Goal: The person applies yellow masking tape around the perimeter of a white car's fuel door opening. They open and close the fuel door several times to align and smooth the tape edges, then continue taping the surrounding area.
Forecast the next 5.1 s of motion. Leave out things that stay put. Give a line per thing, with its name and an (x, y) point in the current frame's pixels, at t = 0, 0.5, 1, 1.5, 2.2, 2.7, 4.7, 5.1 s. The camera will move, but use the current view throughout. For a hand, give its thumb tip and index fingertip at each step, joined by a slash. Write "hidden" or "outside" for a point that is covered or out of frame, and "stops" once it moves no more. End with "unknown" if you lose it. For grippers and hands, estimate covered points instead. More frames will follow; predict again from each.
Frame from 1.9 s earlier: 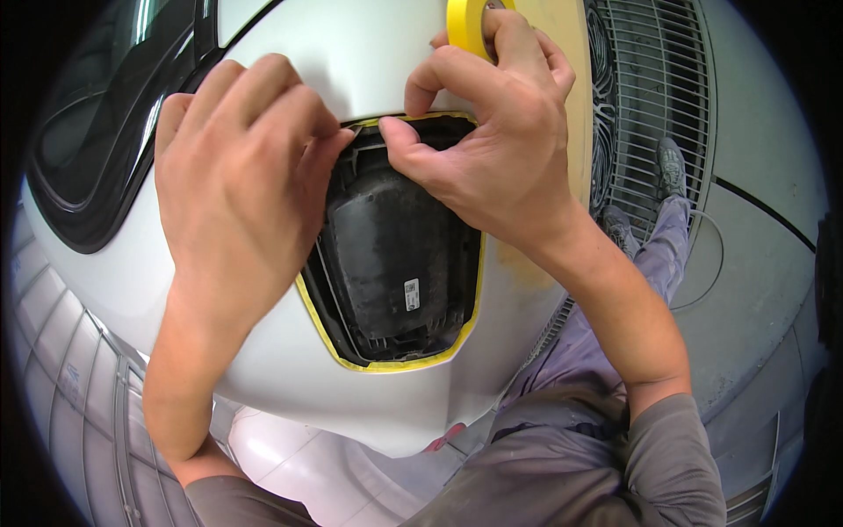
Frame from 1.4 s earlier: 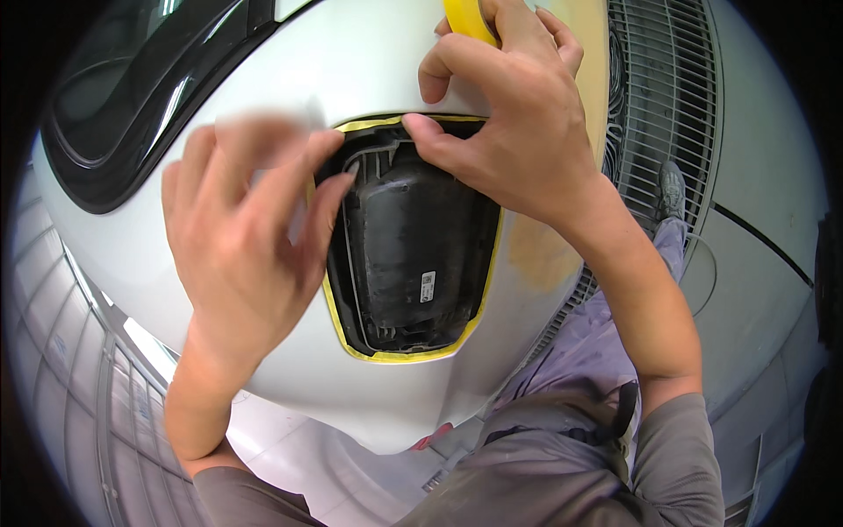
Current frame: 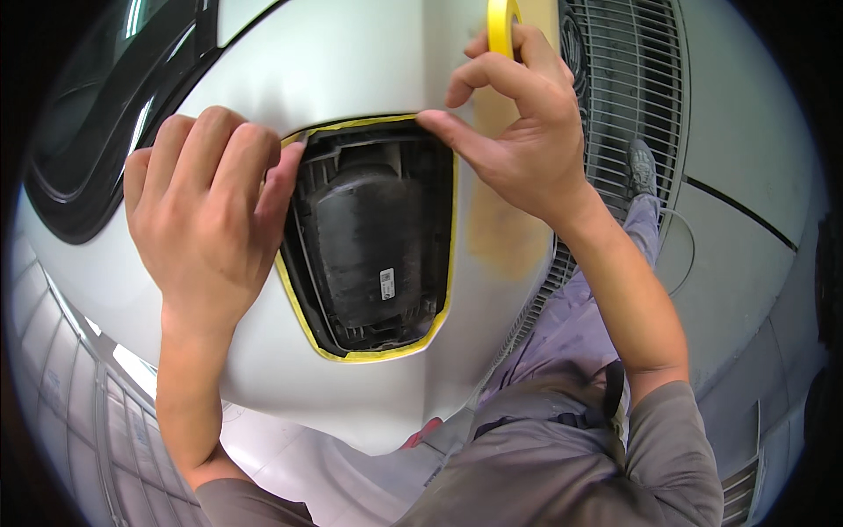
yellow masking tape roll: (502, 24) (487, 45) (504, 49) (522, 55) (530, 59) (527, 44) (553, 150) (564, 139)
left hand: (288, 146)/(266, 158) (357, 170)/(394, 126) (365, 182)/(394, 119) (376, 217)/(395, 141) (499, 400)/(504, 368) (524, 397)/(527, 364) (520, 173)/(460, 157) (507, 164)/(455, 147)
right hand: (428, 116)/(461, 95) (429, 124)/(461, 111) (439, 121)/(462, 108) (461, 122)/(484, 111) (475, 122)/(485, 109) (468, 113)/(480, 103) (510, 115)/(444, 140) (515, 100)/(451, 138)

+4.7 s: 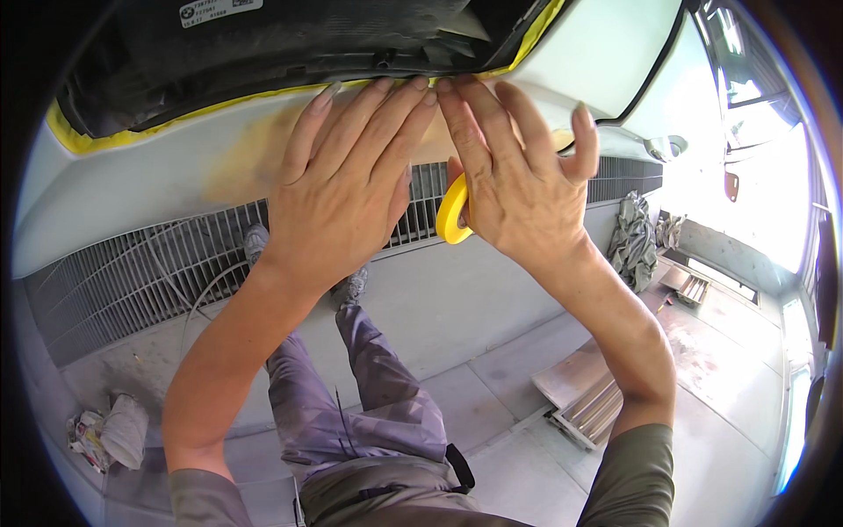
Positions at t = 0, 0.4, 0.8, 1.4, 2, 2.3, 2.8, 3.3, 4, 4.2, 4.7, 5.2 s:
yellow masking tape roll: (454, 211) (486, 228) (470, 205) (491, 298) (573, 377) (447, 446) outside outside outside outside outside (487, 508)
left hand: (398, 170)/(423, 101) (408, 155)/(439, 96) (420, 155)/(446, 95) (451, 200)/(474, 139) (514, 389)/(595, 307) outside/(695, 428) unknown
right hand: (468, 155)/(450, 85) (495, 165)/(469, 101) (491, 156)/(473, 83) (474, 286)/(477, 238) (512, 432)/(593, 416) (400, 506)/(440, 526) outside outside outside outside outside outside

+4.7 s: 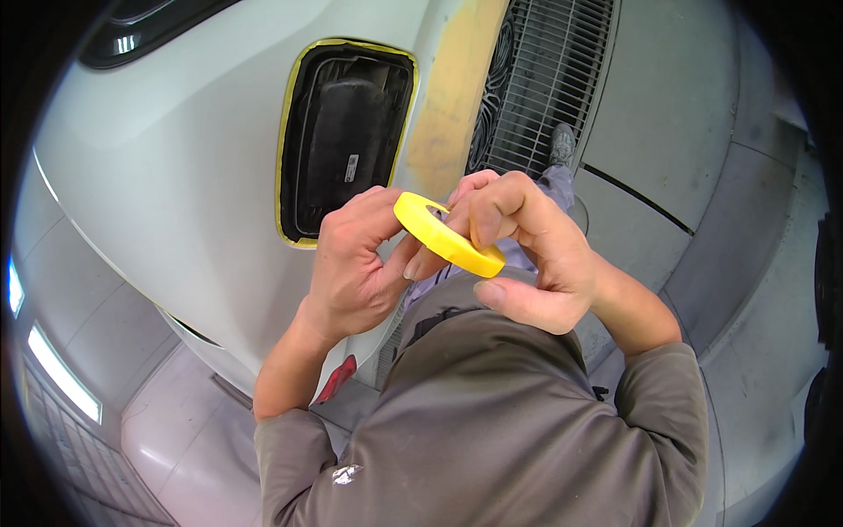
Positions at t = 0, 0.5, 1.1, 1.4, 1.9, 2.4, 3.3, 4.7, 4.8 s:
yellow masking tape roll: (448, 235) (440, 210) (445, 207) (443, 207) (451, 198) (428, 56) (388, 10) (391, 18) (391, 17)
left hand: (430, 239)/(438, 220) (425, 252)/(404, 216) (435, 244)/(414, 228) (429, 246)/(414, 230) (370, 198)/(363, 193) (315, 59)/(313, 55) (304, 76)/(301, 81) (294, 77)/(272, 72) (293, 79)/(272, 70)
right hand: (471, 292)/(486, 240) (441, 264)/(441, 235) (445, 255)/(447, 231) (442, 257)/(446, 233) (445, 233)/(414, 218) (408, 74)/(356, 55) (375, 39)/(401, 27) (366, 56)/(415, 42) (364, 54)/(407, 38)

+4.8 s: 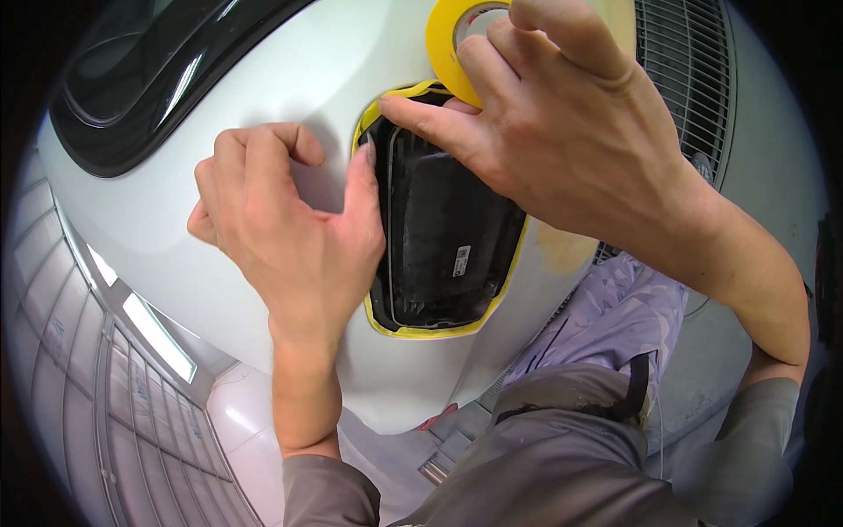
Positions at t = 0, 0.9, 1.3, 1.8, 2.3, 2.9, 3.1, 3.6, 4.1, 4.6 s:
yellow masking tape roll: (482, 45) (491, 89) (495, 77) (497, 79) (493, 75) (525, 76) (528, 68) (525, 68) (526, 73) (488, 170)
left hand: (358, 152)/(318, 154) (346, 108)/(305, 92) (346, 107)/(306, 89) (354, 94)/(312, 71) (356, 86)/(316, 66) (352, 75)/(315, 51) (381, 82)/(337, 42) (358, 71)/(313, 32) (349, 66)/(325, 23) (464, 357)/(437, 360)
right hand: (454, 104)/(513, 76) (464, 138)/(428, 119) (468, 121)/(434, 81) (468, 119)/(438, 76) (455, 118)/(430, 71) (500, 112)/(437, 83) (484, 95)/(428, 64) (483, 102)/(450, 67) (499, 107)/(439, 81) (497, 204)/(485, 184)

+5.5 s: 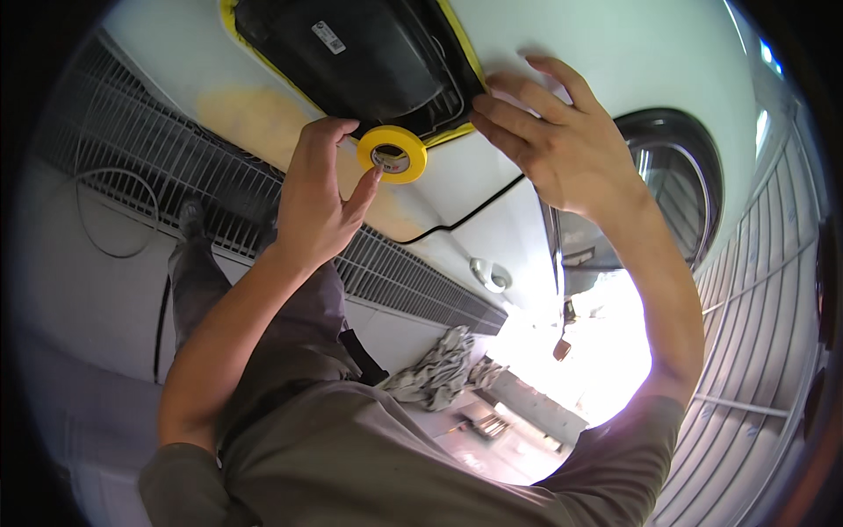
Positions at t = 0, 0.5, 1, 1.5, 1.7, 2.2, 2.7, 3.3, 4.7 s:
yellow masking tape roll: (391, 155) (359, 193) (367, 201) (369, 201) (365, 196) (361, 188) (369, 186) (366, 182) (359, 176)
left hand: (373, 168)/(355, 123) (346, 187)/(371, 157) (378, 200)/(396, 171) (377, 196)/(392, 171) (373, 196)/(390, 167) (373, 193)/(388, 157) (376, 190)/(394, 154) (373, 184)/(392, 150) (366, 182)/(389, 149)
right hand: (520, 141)/(478, 114) (524, 117)/(480, 109) (526, 133)/(497, 121) (527, 132)/(497, 116) (526, 127)/(494, 112) (525, 140)/(491, 119) (511, 131)/(494, 119) (500, 142)/(483, 118) (510, 152)/(482, 117)

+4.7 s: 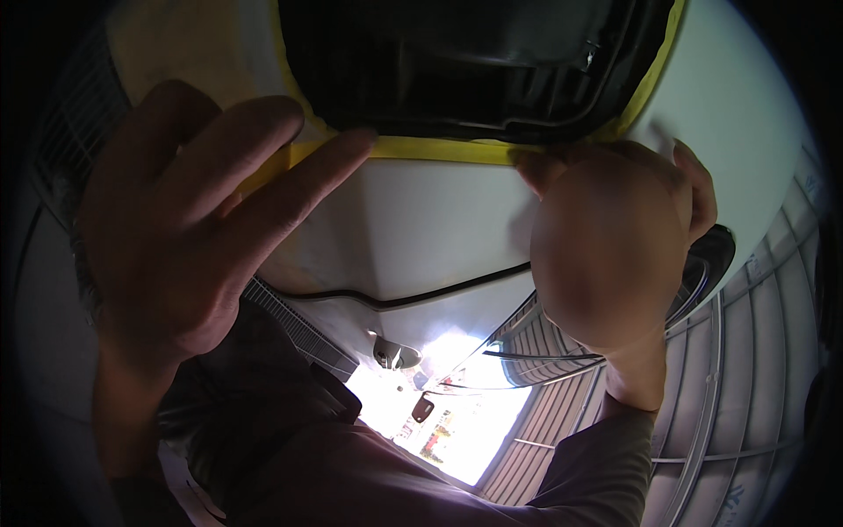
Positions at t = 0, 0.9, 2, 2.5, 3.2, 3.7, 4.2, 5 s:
yellow masking tape roll: (267, 171) (272, 175) (272, 134) (303, 118) (231, 123) (244, 118) (177, 107) (220, 85)
left hand: (275, 187)/(349, 138) (292, 179)/(362, 134) (274, 174)/(336, 127) (278, 158)/(343, 107) (242, 164)/(280, 126) (259, 161)/(294, 106) (256, 171)/(305, 129) (243, 170)/(277, 132)
right hand: (513, 213)/(542, 152) (510, 229)/(496, 160) (455, 211)/(425, 144) (465, 202)/(409, 144) (484, 204)/(414, 132) (481, 208)/(407, 133) (518, 207)/(480, 121) (465, 223)/(397, 146)

